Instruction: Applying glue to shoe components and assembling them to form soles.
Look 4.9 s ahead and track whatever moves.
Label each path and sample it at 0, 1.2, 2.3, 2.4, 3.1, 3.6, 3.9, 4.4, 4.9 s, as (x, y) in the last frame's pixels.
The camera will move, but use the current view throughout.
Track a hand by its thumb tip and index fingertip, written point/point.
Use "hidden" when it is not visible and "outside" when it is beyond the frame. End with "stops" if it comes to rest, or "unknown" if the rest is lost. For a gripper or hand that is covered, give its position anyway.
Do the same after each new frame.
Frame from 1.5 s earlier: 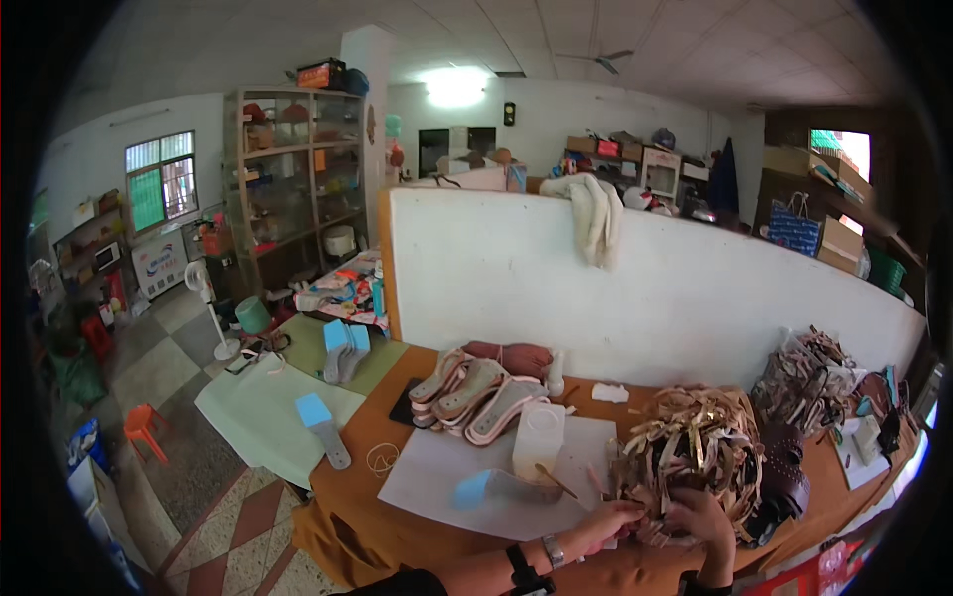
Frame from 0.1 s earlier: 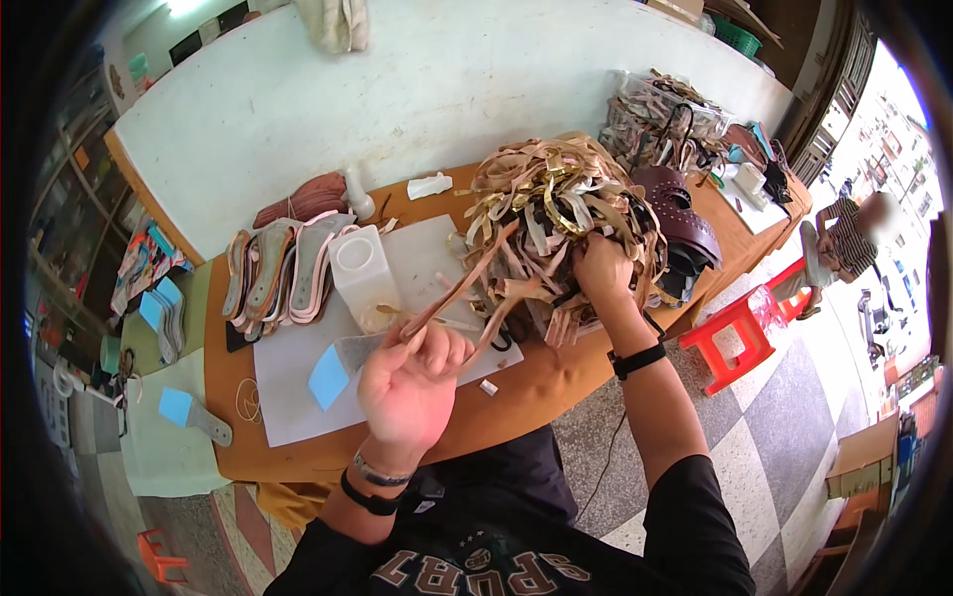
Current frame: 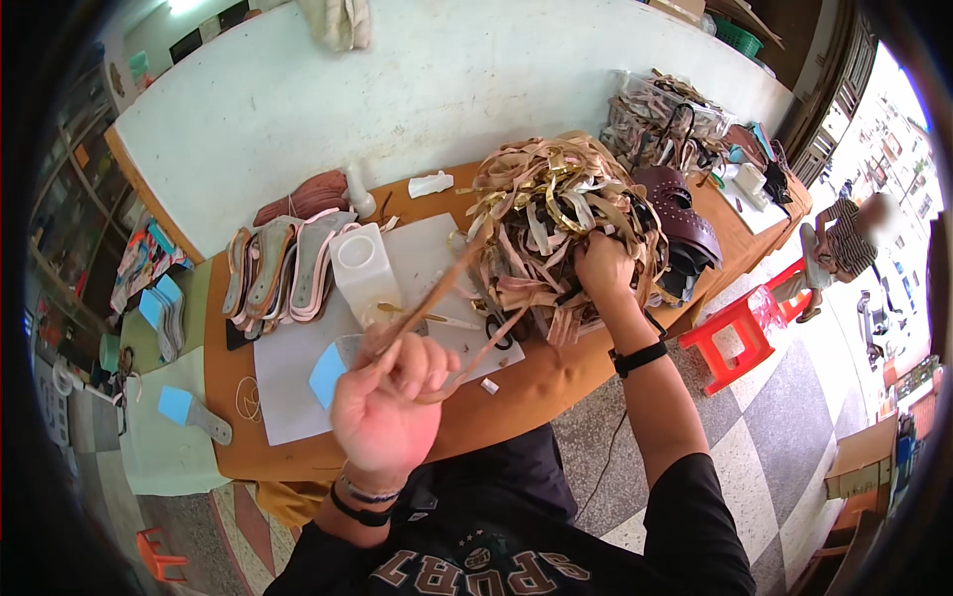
brown edging strip: (432, 298) (500, 371) (420, 395) (419, 398) (405, 395) (415, 408) (390, 418) (374, 407) (398, 413)
left hand: (374, 358)/(397, 360) (482, 408)/(478, 394) (402, 393)/(406, 379) (400, 394)/(403, 379) (389, 390)/(387, 380) (393, 399)/(388, 392) (355, 402)/(351, 395) (316, 400)/(309, 388) (331, 403)/(320, 391)
right hand: (579, 248)/(589, 247) (506, 324)/(475, 342) (422, 404)/(425, 414) (421, 399)/(420, 411) (414, 399)/(417, 395) (425, 414)/(427, 408) (413, 433)/(415, 423) (404, 401)/(404, 398) (440, 422)/(445, 412)

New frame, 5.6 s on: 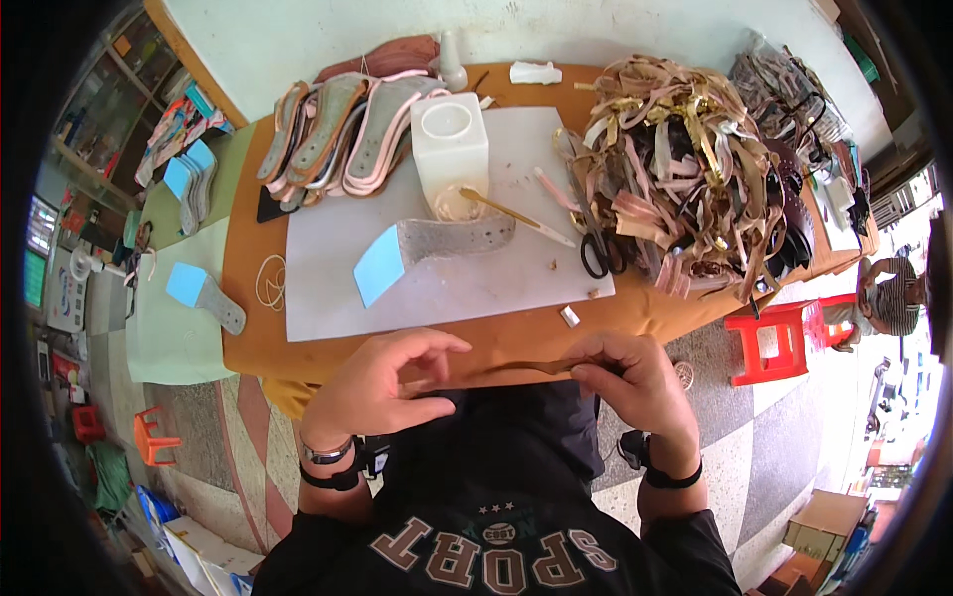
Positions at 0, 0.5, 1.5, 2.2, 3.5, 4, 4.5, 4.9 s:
brown edging strip: (514, 368) (527, 377) (538, 382) (534, 349) (528, 350) (515, 362) (514, 338) (510, 321)
left hand: (448, 398)/(460, 345) (524, 391)/(521, 365) (514, 393)/(514, 380) (498, 366)/(498, 359) (447, 360)/(434, 359) (402, 376)/(390, 371) (388, 346)/(384, 337) (415, 334)/(408, 325)
right hand: (578, 371)/(566, 363) (559, 382)/(558, 372) (562, 372)/(564, 366) (568, 340)/(573, 340) (612, 342)/(618, 337) (623, 355)/(631, 351) (655, 340)/(661, 337) (636, 335)/(644, 325)

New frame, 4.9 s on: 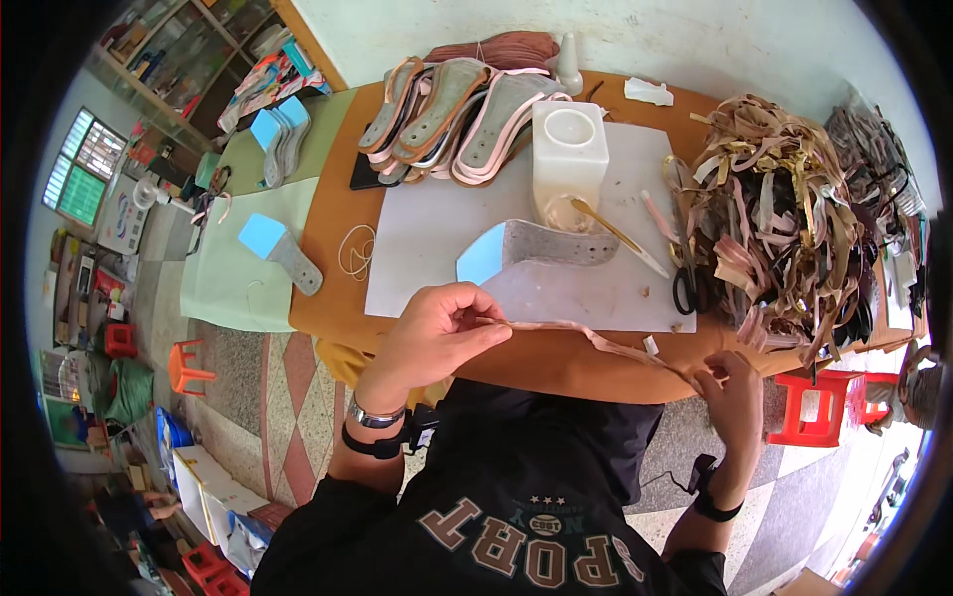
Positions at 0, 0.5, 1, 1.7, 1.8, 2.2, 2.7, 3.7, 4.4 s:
brown edging strip: (596, 338) (548, 340) (539, 327) (533, 322) (532, 311) (568, 247) (547, 250) (535, 268) (537, 267)
grey insole with blue toe: (532, 243) (532, 243) (532, 243) (532, 243) (532, 243) (526, 238) (529, 269) (534, 282) (541, 282)
left hand: (503, 335)/(498, 325) (532, 352)/(531, 340) (529, 329)/(526, 324) (518, 312)/(514, 310) (512, 303)/(507, 299) (505, 244)/(483, 200) (499, 286)/(495, 247) (518, 284)/(507, 256) (520, 276)/(519, 266)
right hand: (704, 374)/(714, 365) (551, 347)/(551, 336) (543, 335)/(547, 331) (549, 332)/(551, 327) (549, 321)/(550, 315) (588, 254)/(588, 250) (570, 249)/(572, 244) (557, 263)/(561, 257) (555, 262)/(557, 260)

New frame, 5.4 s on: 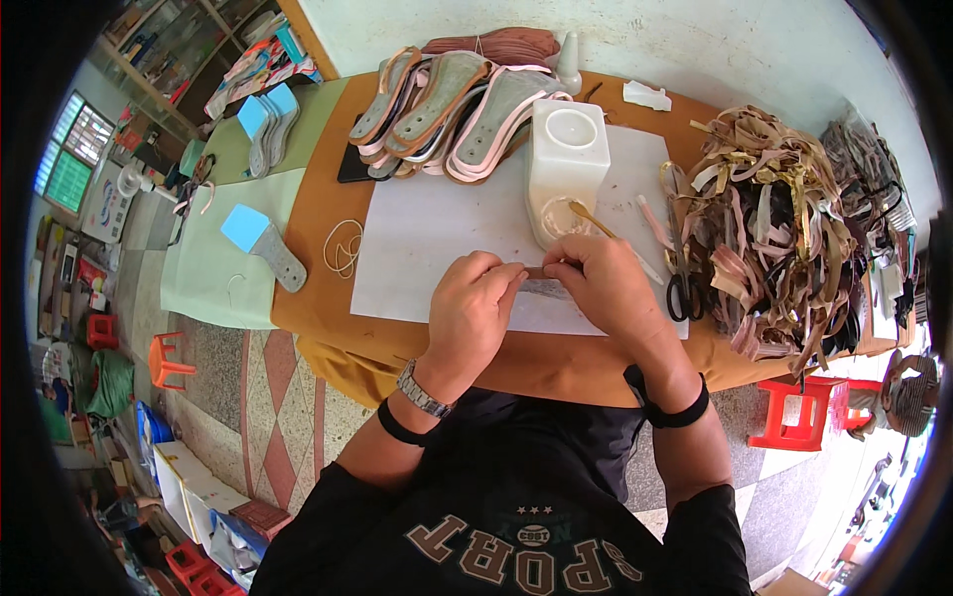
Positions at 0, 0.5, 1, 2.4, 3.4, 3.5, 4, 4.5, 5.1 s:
brown edging strip: (536, 273) (535, 271) (535, 273) (547, 277) (559, 282) (558, 282) (559, 282) (557, 283) (564, 286)
grey insole with blue toe: (536, 286) (535, 285) (535, 286) (539, 287) (545, 291) (545, 291) (546, 290) (548, 292) (557, 293)
left hand: (517, 276)/(517, 269) (519, 274)/(516, 266) (517, 278)/(516, 269) (524, 281)/(540, 270) (528, 282)/(536, 273) (528, 282)/(537, 272) (529, 281)/(538, 270) (530, 282)/(538, 272) (553, 288)/(550, 282)
right hand: (555, 269)/(555, 265) (557, 270)/(557, 267) (554, 278)/(557, 276) (559, 283)/(564, 282) (585, 281)/(587, 275) (586, 283)/(587, 277) (588, 287)/(590, 283) (585, 291)/(588, 295) (586, 292)/(585, 294)

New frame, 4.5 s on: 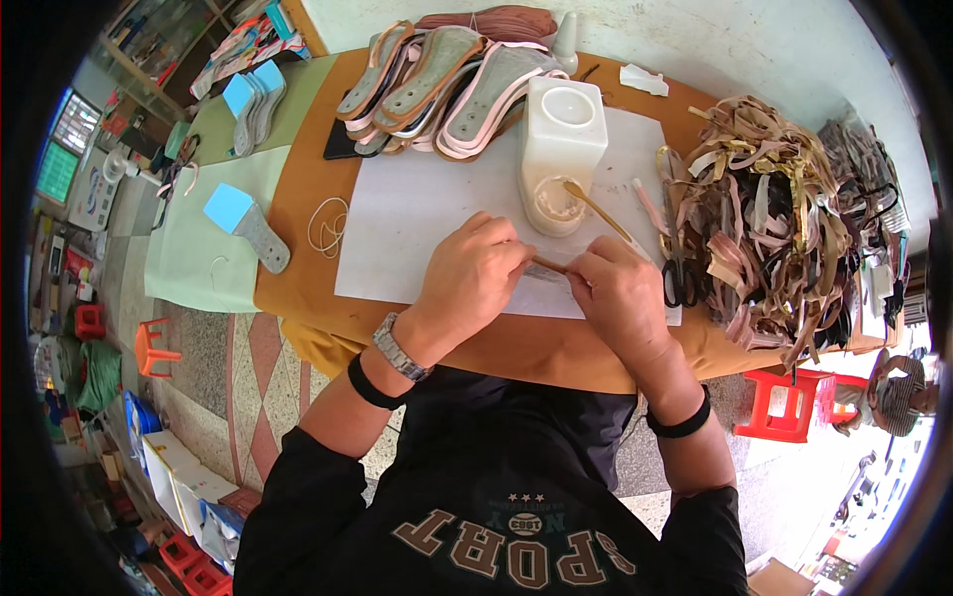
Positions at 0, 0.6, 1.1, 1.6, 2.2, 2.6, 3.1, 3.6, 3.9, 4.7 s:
brown edging strip: (549, 265) (557, 268) (577, 272) (588, 274) (602, 272) (600, 272) (600, 273) (599, 274) (594, 275) (573, 278)
grey insole with blue toe: (541, 274) (550, 275) (557, 278) (565, 280) stops
left hand: (521, 263)/(531, 253) (545, 270)/(543, 264) unknown
right hand: (579, 274)/(582, 278) (579, 274)/(579, 277) (600, 274)/(598, 263) (610, 276)/(611, 267) (623, 274)/(624, 268) (623, 272)/(623, 266) (622, 269)/(625, 262) (624, 271)/(622, 263) (620, 277)/(621, 272) (596, 284)/(592, 284)

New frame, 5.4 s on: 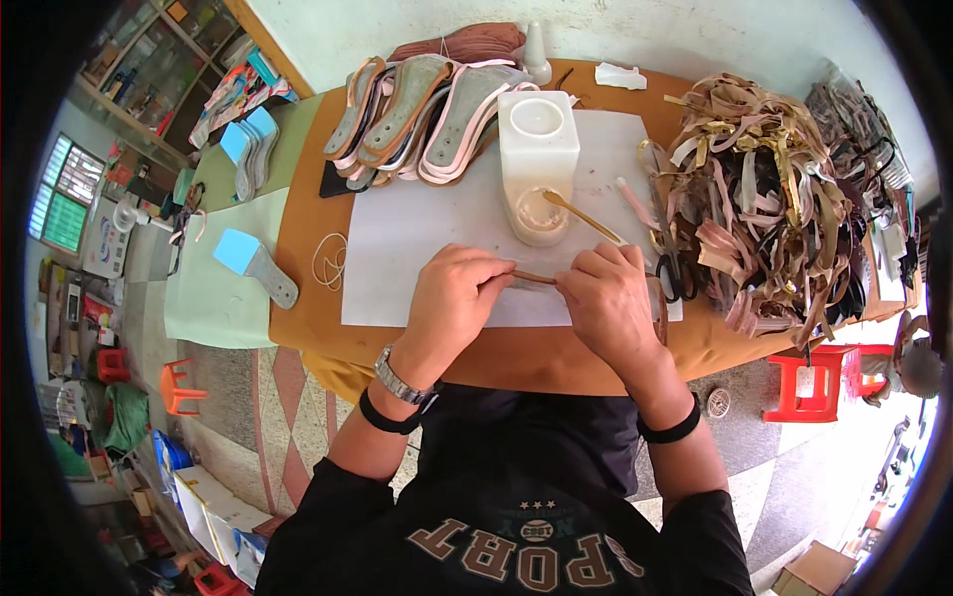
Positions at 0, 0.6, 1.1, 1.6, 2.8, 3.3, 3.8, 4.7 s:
brown edging strip: (541, 279) (523, 274) (511, 273) (510, 267) (574, 276) (581, 264) (566, 283) (555, 278)
grey insole with blue toe: (526, 286) (516, 283) (509, 283) (508, 279) (535, 282) (514, 276) (475, 310) (479, 321)
left hand: (505, 279)/(508, 265) (502, 276)/(499, 248) (496, 274)/(493, 252) (493, 274)/(496, 266) (492, 272)/(491, 260) (456, 263)/(452, 250) (413, 295)/(407, 285) (418, 314)/(416, 306)
right hand: (571, 290)/(573, 294) (543, 289)/(548, 293) (526, 285)/(534, 291) (526, 278)/(531, 283) (613, 252)/(610, 251) (623, 256)/(621, 253) (601, 275)/(596, 282) (592, 287)/(592, 285)

